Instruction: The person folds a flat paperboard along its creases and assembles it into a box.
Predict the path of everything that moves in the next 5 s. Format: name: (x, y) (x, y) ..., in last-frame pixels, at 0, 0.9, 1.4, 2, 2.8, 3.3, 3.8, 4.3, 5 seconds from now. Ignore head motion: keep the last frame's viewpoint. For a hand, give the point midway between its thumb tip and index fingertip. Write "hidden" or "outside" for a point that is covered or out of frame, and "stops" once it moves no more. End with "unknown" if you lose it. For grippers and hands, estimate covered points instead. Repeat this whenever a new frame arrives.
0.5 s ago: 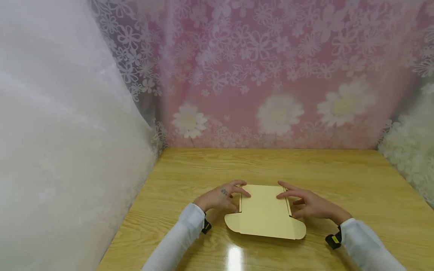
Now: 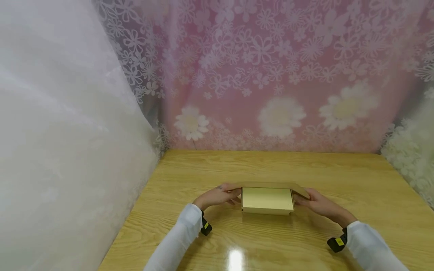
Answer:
yellow cardboard box: (267, 199) (268, 200) (269, 204) (269, 206) (268, 205) (269, 209) (267, 218) (266, 214) (266, 213)
left hand: (246, 191) (246, 185) (251, 193) (251, 190) (253, 196) (253, 204) (254, 213) (255, 213) (259, 194)
right hand: (292, 193) (300, 191) (292, 191) (292, 191) (289, 191) (289, 201) (290, 222) (286, 225) (280, 202)

